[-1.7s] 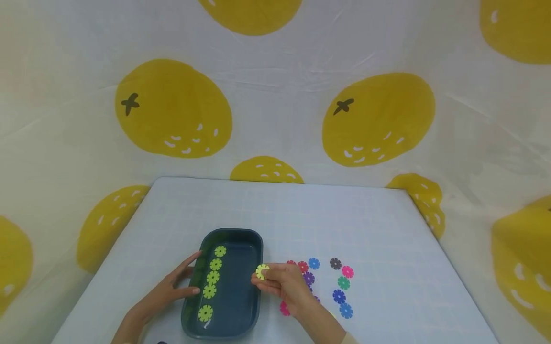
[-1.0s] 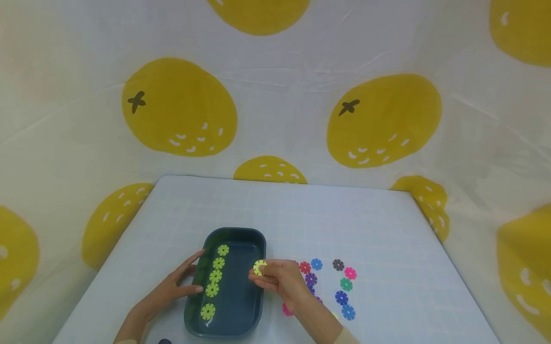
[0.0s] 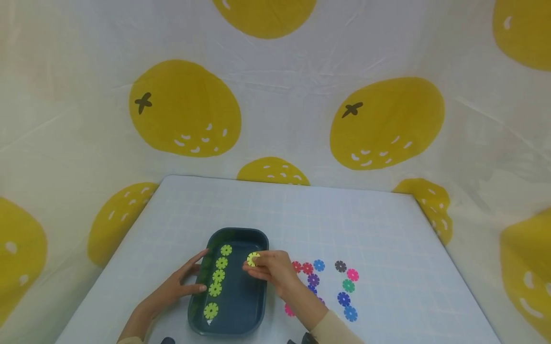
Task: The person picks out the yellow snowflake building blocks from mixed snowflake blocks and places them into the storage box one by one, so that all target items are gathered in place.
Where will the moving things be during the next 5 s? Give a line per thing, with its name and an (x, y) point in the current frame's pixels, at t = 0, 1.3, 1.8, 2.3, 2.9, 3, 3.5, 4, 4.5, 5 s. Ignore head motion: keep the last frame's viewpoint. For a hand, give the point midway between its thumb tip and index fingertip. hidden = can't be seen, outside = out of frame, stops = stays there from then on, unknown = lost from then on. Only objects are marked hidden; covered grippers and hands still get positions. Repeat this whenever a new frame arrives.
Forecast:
yellow snowflake block: (253, 259) (246, 247) (244, 246) (240, 244) (239, 243) (239, 244) (237, 249) stops
right hand: (250, 258) (244, 246) (243, 246) (240, 244) (240, 241) (241, 242) (244, 246) (243, 247) (242, 248) (236, 242)

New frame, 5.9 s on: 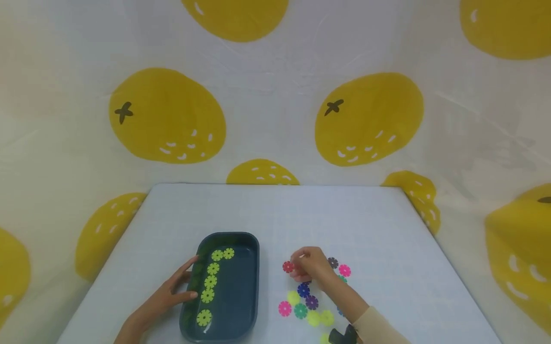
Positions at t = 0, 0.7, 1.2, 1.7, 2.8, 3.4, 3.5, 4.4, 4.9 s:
yellow snowflake block: (294, 297) (294, 297) (294, 297) (293, 297) (299, 289) (301, 284) (301, 284) (294, 282) (291, 281)
right hand: (290, 262) (294, 297) (293, 300) (293, 301) (296, 296) (299, 288) (299, 289) (290, 285) (285, 283)

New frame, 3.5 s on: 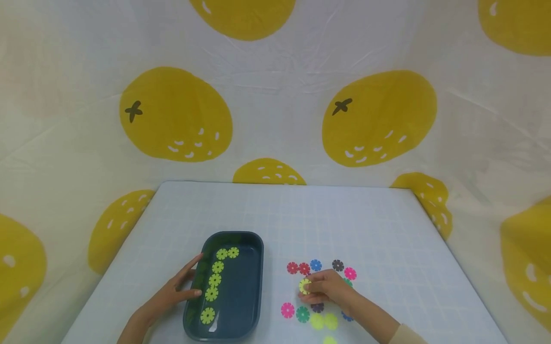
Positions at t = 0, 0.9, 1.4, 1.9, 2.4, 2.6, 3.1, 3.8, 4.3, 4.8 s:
yellow snowflake block: (305, 286) (298, 284) (294, 282) (292, 281) (289, 280) (287, 281) (285, 281) (280, 281) (275, 284) (268, 284)
right hand: (302, 290) (293, 286) (289, 284) (286, 282) (284, 282) (283, 283) (280, 283) (276, 282) (271, 286) (264, 285)

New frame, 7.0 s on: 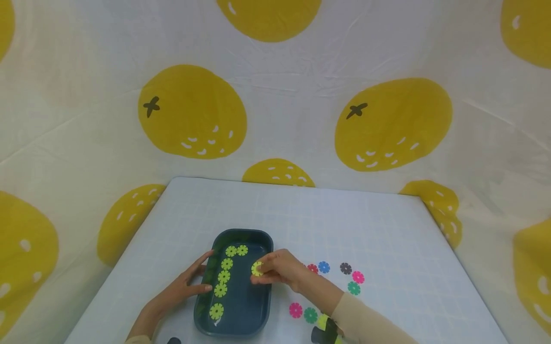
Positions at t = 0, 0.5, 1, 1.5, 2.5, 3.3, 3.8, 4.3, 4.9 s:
yellow snowflake block: (257, 269) (253, 263) (251, 262) (249, 258) (239, 249) (237, 251) (240, 259) stops
right hand: (252, 269) (248, 263) (246, 261) (244, 257) (236, 249) (234, 251) (240, 258) stops

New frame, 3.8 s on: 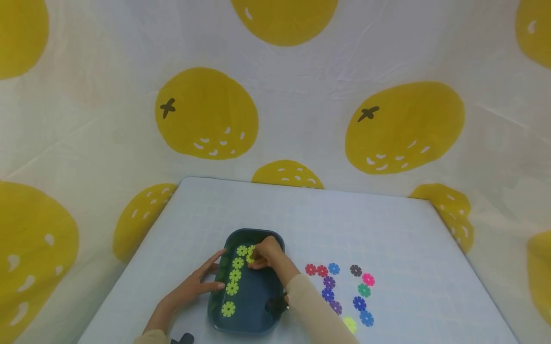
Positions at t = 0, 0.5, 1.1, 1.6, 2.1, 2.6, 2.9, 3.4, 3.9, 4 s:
right hand: (251, 257) (252, 262) (254, 258) (253, 253) (274, 238) (310, 257) (333, 278) (352, 301) (356, 328) (356, 330)

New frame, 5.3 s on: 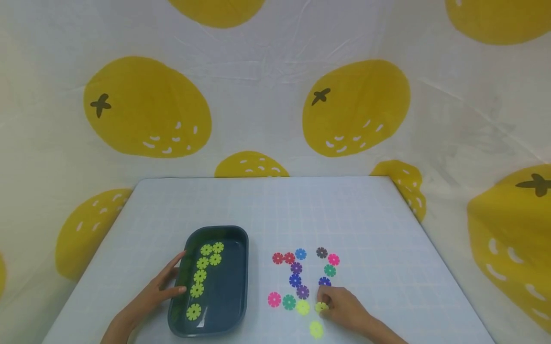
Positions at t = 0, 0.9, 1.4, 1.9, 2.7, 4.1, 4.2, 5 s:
yellow snowflake block: (321, 307) (320, 301) (318, 301) (316, 300) (313, 299) (309, 295) (308, 294) (300, 293)

